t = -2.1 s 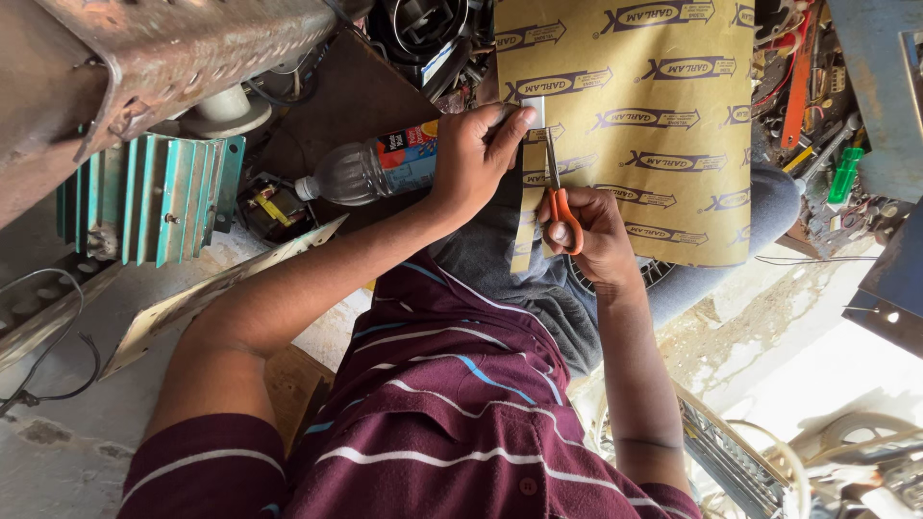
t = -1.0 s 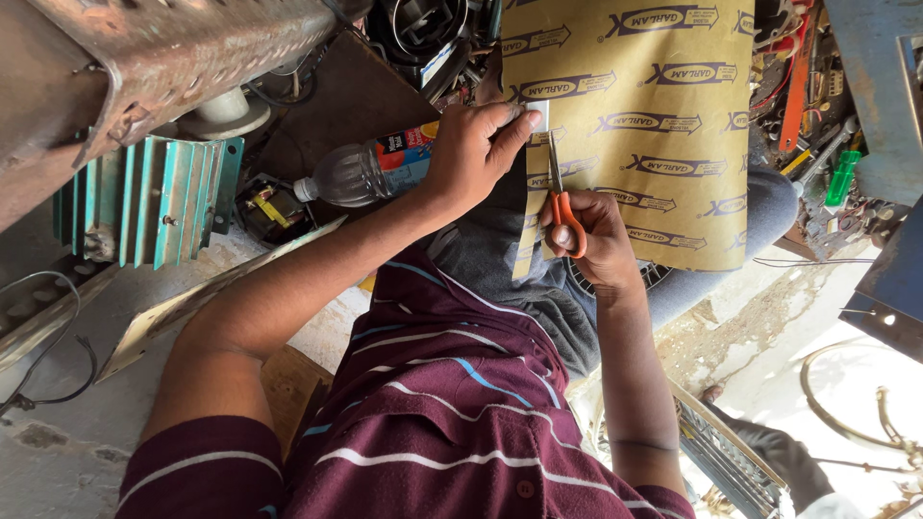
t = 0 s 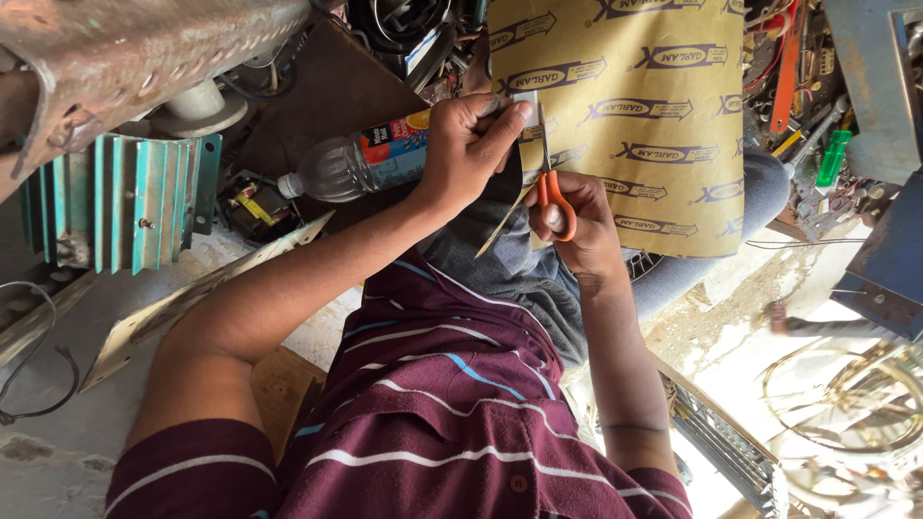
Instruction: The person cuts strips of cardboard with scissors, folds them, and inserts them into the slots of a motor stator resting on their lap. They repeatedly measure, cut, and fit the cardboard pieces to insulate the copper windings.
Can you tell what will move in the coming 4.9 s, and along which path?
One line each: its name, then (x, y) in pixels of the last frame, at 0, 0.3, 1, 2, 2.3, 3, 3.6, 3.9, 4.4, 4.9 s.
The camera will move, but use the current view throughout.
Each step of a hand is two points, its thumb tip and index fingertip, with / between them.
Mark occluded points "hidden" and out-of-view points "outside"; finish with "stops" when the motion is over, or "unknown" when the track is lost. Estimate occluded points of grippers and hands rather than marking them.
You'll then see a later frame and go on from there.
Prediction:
orange-handled scissors: (549, 177) (548, 178) (558, 174) (561, 195) (642, 248) (671, 364) (691, 424) outside (727, 425) (617, 288)
large yellow printed cardboard sheet: (623, 118) (623, 118) (636, 113) (612, 89) (612, 89) (571, 115) outside outside outside (466, 28)
narrow yellow cardboard strip: (509, 216) (508, 219) (511, 229) hidden hidden hidden hidden hidden hidden (697, 282)
small white insulation piece: (525, 108) (526, 109) (535, 118) (531, 141) (535, 175) (602, 214) (637, 216) (588, 181) (545, 194) (531, 210)
left hand: (526, 109)/(527, 133) (528, 108)/(525, 136) (536, 119)/(530, 145) (529, 141)/(524, 157) (530, 175)/(524, 180) (605, 211)/(596, 209) (650, 218)/(637, 201) (587, 181)/(575, 179) (548, 187)/(541, 192) (530, 203)/(529, 208)
right hand: (547, 212)/(532, 204) (538, 214)/(531, 203) (543, 208)/(543, 194) (536, 220)/(573, 185) (628, 278)/(648, 253) (658, 393)/(670, 363) (654, 430)/(718, 411) outside (698, 443)/(736, 430) (599, 317)/(590, 280)

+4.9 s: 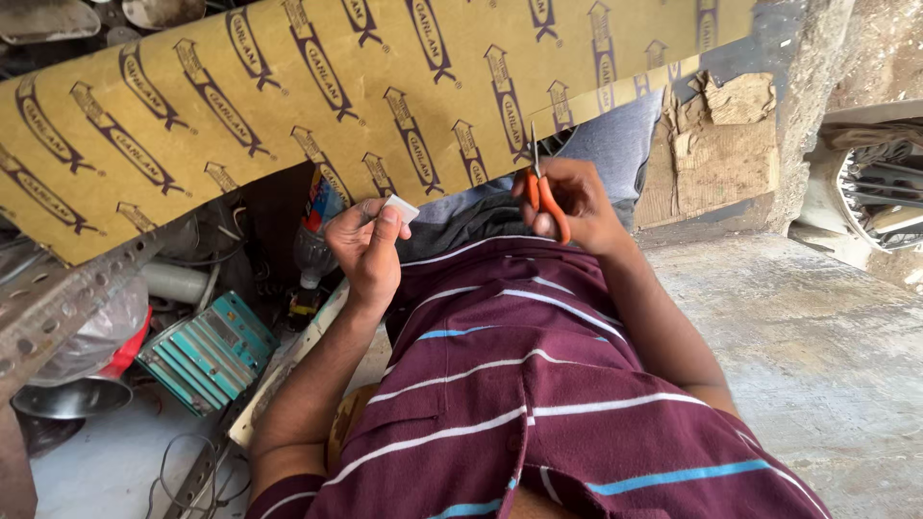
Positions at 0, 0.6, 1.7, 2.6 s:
large yellow printed cardboard sheet: (361, 108) (359, 103) (352, 94) (361, 81)

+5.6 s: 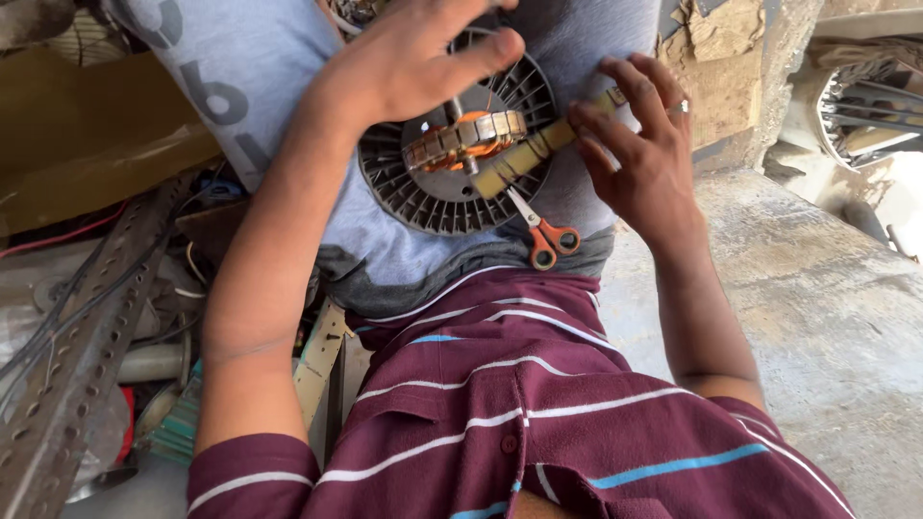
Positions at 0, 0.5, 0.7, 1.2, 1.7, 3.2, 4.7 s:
narrow yellow cardboard strip: (548, 141) (590, 161) (548, 152) (530, 143) (476, 160) (510, 181) (503, 326)
motor stator with copper windings and shaft: (464, 140) (448, 188) (455, 188) (451, 157) (452, 168) (466, 161) (466, 161)
right hand: (586, 143)/(593, 113) (644, 137)/(629, 135) (593, 121)/(573, 117) (561, 186)/(570, 115) (489, 180)/(482, 155) (486, 182)/(499, 184) (607, 372)/(571, 358)

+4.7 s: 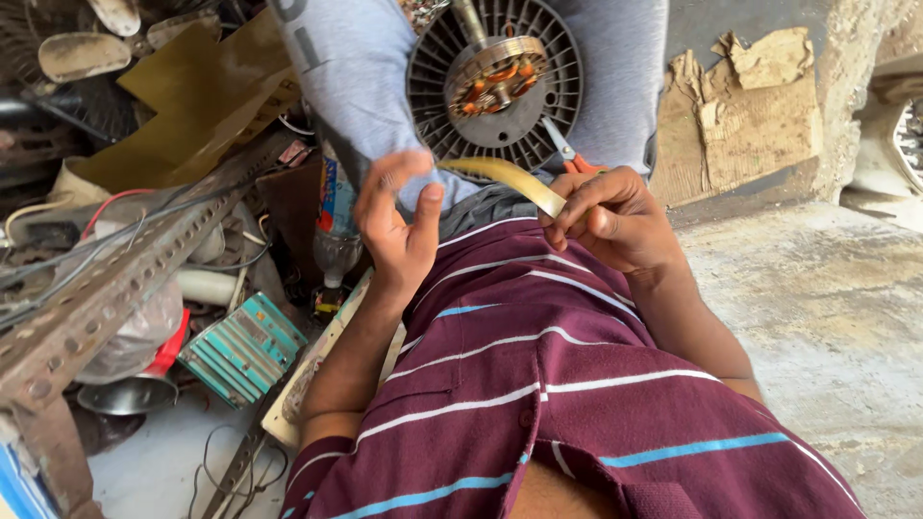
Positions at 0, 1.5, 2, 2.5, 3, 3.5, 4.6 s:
narrow yellow cardboard strip: (508, 176) (484, 230) (490, 225) (548, 148) (599, 41) (565, 45) (489, 133)
left hand: (441, 180)/(424, 165) (490, 209)/(500, 206) (474, 193)/(500, 192) (464, 124)/(444, 90) (478, 66)/(468, 17) (453, 84)/(460, 48) (477, 131)/(454, 104)
right hand: (606, 222)/(573, 218) (503, 209)/(503, 191) (519, 193)/(529, 175) (541, 164)/(558, 129) (559, 100)/(571, 75) (517, 97)/(524, 85) (500, 111)/(516, 100)

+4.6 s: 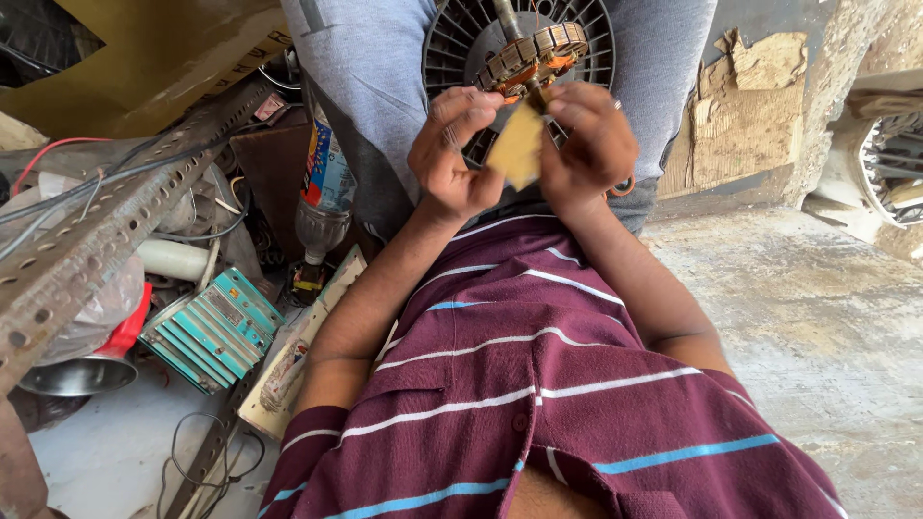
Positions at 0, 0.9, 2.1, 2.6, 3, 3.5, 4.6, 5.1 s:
narrow yellow cardboard strip: (519, 141) (687, 26) (704, 17) (602, 101) (507, 120) (409, 124) (478, 144) (491, 145)
motor stator with copper windings and shaft: (532, 59) (511, 85) (510, 77) (510, 61) (512, 70) (521, 54) hidden (509, 47)
left hand: (508, 139)/(488, 107) (513, 107)/(466, 46) (508, 69)/(472, 4) (510, 77)/(485, 42) (508, 113)/(460, 52) (499, 116)/(486, 97) (504, 98)/(471, 84) (495, 107)/(480, 96)
right hand: (533, 117)/(556, 109) (614, 78)/(629, 67) (610, 85)/(625, 74) (569, 114)/(588, 106) (527, 115)/(548, 107) (507, 114)/(520, 115) (518, 78)/(525, 67) (515, 90)/(516, 95)

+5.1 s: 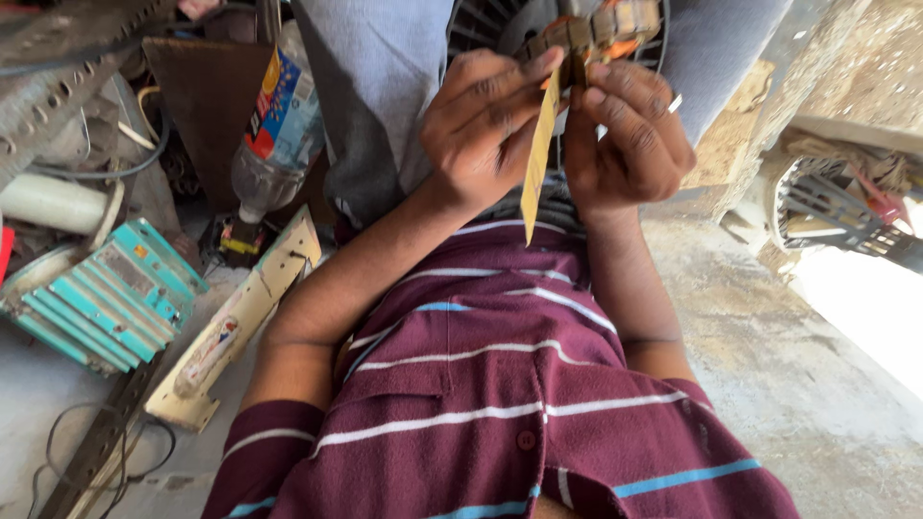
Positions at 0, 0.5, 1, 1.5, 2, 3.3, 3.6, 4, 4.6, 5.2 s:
narrow yellow cardboard strip: (542, 144) (550, 126) (594, 68) (524, 103) (533, 86) (582, 40) stops
motor stator with copper windings and shaft: (598, 32) (586, 36) (612, 54) (601, 45) (604, 41) (610, 36) stops
left hand: (557, 100)/(553, 84) (558, 98)/(558, 81) (571, 106)/(561, 92) (568, 101)/(553, 79) (574, 99)/(558, 83) (572, 94)/(570, 81) stops
right hand: (586, 86)/(594, 95) (588, 78)/(599, 80) (593, 89)/(616, 77) (597, 84)/(613, 78) (601, 79)/(618, 71) (604, 76)/(625, 59) stops

